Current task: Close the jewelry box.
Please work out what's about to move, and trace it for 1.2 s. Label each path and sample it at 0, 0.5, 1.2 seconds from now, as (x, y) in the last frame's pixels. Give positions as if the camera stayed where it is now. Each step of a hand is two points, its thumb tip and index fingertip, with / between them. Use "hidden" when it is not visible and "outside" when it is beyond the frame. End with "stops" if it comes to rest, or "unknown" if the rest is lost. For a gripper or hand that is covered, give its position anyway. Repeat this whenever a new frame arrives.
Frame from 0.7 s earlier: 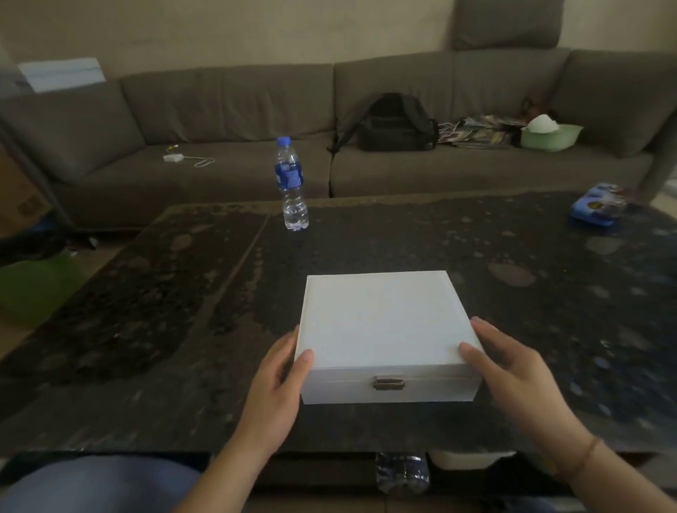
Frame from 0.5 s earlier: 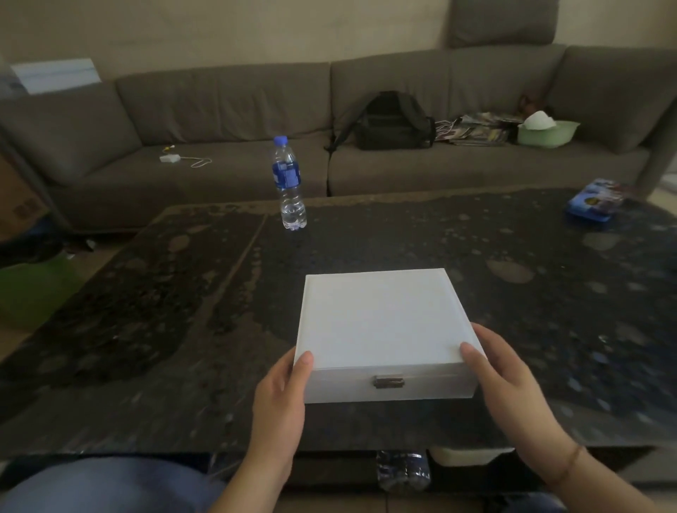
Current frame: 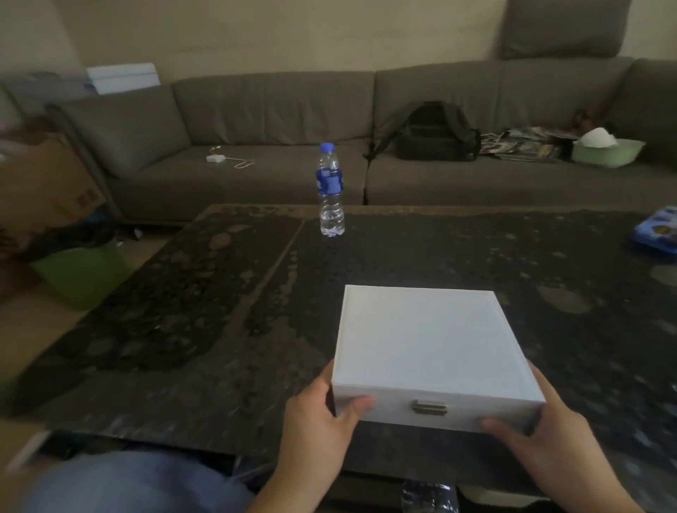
white jewelry box with metal clasp: (432, 354) (322, 311) (126, 303)
left hand: (371, 398)/(348, 357) (262, 342)/(251, 325) (67, 338)/(62, 328)
right hand: (479, 430)/(513, 351) (366, 365)/(391, 307) (180, 342)/(195, 299)

